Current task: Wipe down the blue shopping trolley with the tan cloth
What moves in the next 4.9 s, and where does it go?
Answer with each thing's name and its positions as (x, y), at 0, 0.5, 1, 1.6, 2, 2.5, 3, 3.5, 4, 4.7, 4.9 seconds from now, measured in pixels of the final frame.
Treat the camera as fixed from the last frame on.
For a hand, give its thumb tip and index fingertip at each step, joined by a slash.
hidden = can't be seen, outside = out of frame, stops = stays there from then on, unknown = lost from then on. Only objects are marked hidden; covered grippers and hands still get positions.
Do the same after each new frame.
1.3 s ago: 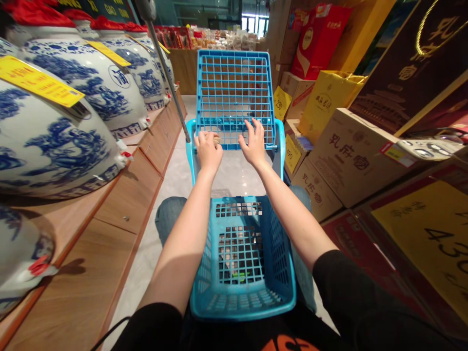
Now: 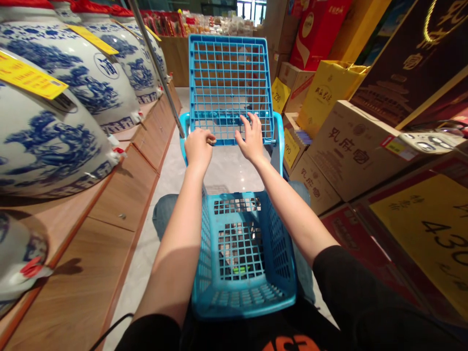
tan cloth: (209, 138) (211, 129) (198, 104) (198, 92) (215, 104) (231, 117) (226, 114) (217, 108) (211, 105) (235, 114) (221, 107)
blue shopping trolley: (234, 192) (233, 192) (232, 192) (232, 190) (232, 180) stops
left hand: (205, 143)/(214, 141) (210, 135)/(219, 134) (197, 107)/(201, 103) (194, 97)/(202, 94) (210, 110)/(220, 106) (222, 120)/(233, 118) (219, 118)/(230, 114) (213, 116)/(221, 107) (221, 118)/(220, 100) (226, 120)/(236, 110) (217, 113)/(224, 105)
right hand: (235, 131)/(237, 118) (241, 136)/(236, 120) (237, 137)/(233, 122) (225, 104)/(216, 89) (231, 112)/(218, 94) (243, 110)/(232, 94) (244, 109)/(233, 97) (259, 100)/(250, 96) (261, 97)/(252, 96) (251, 97)/(243, 100) (252, 98)/(244, 100)

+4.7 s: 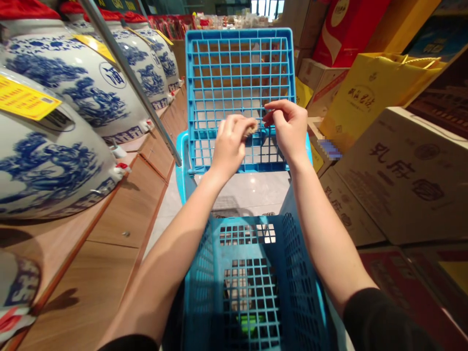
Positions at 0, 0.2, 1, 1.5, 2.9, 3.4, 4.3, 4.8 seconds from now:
tan cloth: (249, 129) (232, 120) (212, 131) (236, 121) (276, 107) (254, 108) (236, 119) (258, 109)
left hand: (237, 136)/(250, 123) (226, 127)/(235, 118) (209, 123)/(208, 105) (240, 126)/(229, 108) (201, 126)/(200, 104) (207, 127)/(207, 107) (211, 123)/(216, 114) (213, 123)/(218, 119)
right hand: (271, 107)/(261, 110) (272, 108)/(261, 111) (249, 128)/(239, 112) (251, 127)/(235, 104) (265, 116)/(260, 107) (257, 123)/(248, 114) (230, 135)/(222, 130) (253, 123)/(245, 120)

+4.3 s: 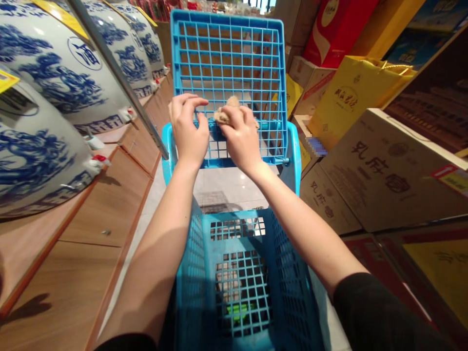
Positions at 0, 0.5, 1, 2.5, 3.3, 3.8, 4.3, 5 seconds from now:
tan cloth: (229, 112) (251, 103) (262, 108) (243, 116) (269, 108) (271, 107) (262, 108) (265, 98)
left hand: (203, 115)/(208, 105) (205, 115)/(211, 111) (205, 116)/(214, 113) (205, 116)/(215, 112) (206, 114)/(214, 112) (206, 114)/(214, 114) stops
right hand: (223, 129)/(214, 123) (247, 117)/(238, 113) (259, 114)/(251, 108) (249, 115)/(238, 116) (270, 111)/(261, 106) (272, 111)/(263, 106) (261, 112)/(251, 113) (247, 112)/(240, 91)

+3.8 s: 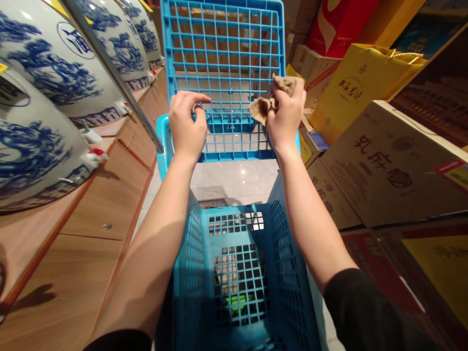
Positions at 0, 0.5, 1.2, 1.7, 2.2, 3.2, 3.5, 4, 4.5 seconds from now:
tan cloth: (271, 98) (261, 99) (264, 88) (250, 94) (246, 90) (226, 98) (248, 88) (227, 79) (226, 85)
right hand: (272, 103)/(263, 97) (260, 104)/(250, 104) (245, 103)/(238, 80) (244, 99)/(230, 79) (241, 98)/(227, 90) (217, 119)/(199, 119) (240, 102)/(224, 92) (224, 108)/(206, 99) (223, 112)/(207, 105)

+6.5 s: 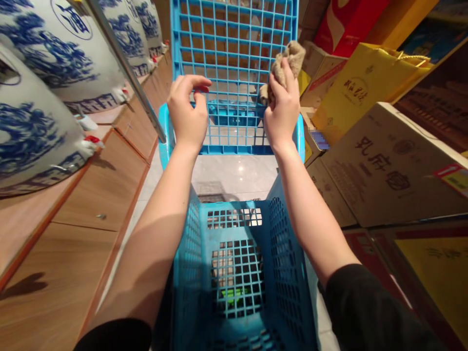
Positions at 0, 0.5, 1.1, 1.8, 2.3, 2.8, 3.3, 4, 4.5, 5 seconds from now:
tan cloth: (285, 67) (287, 68) (284, 68) (253, 70) (257, 69) (207, 71) (265, 39) (250, 52) (249, 50) (220, 57)
left hand: (205, 87)/(210, 89) (203, 95)/(212, 93) (209, 90)/(212, 94) (202, 94)/(213, 94) (201, 88)/(206, 90) (183, 76)/(183, 75) (179, 76)/(186, 66) (168, 65)/(179, 65) (171, 69)/(180, 70) (144, 66)/(170, 52)
right hand: (264, 95)/(252, 77) (268, 92)/(256, 76) (252, 99)/(242, 81) (235, 107)/(225, 89) (238, 107)/(227, 82) (204, 104)/(196, 113) (248, 69)/(233, 55) (229, 83)/(216, 61) (242, 79)/(227, 76) (219, 89)/(207, 94)

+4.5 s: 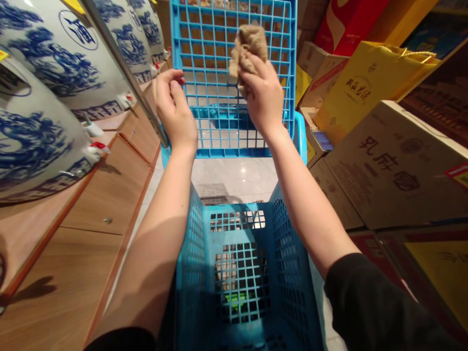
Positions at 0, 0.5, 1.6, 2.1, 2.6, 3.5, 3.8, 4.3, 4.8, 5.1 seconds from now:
tan cloth: (249, 53) (219, 61) (234, 62) (218, 77) (218, 72) (249, 56) (213, 83) (208, 89) (212, 85) (259, 50)
left hand: (171, 76)/(180, 75) (145, 73)/(171, 59) (150, 66)/(174, 73) (149, 72)/(176, 74) (153, 73)/(180, 76) (158, 68)/(180, 80) (156, 71)/(181, 79) (153, 64)/(181, 78) (157, 65)/(181, 77) (159, 71)/(183, 78)
right hand: (242, 82)/(227, 79) (220, 93)/(208, 98) (225, 98)/(211, 84) (212, 106)/(198, 103) (209, 109)/(197, 101) (225, 96)/(212, 82) (208, 110)/(191, 112) (206, 120)/(187, 121) (212, 114)/(191, 116) (240, 91)/(222, 72)

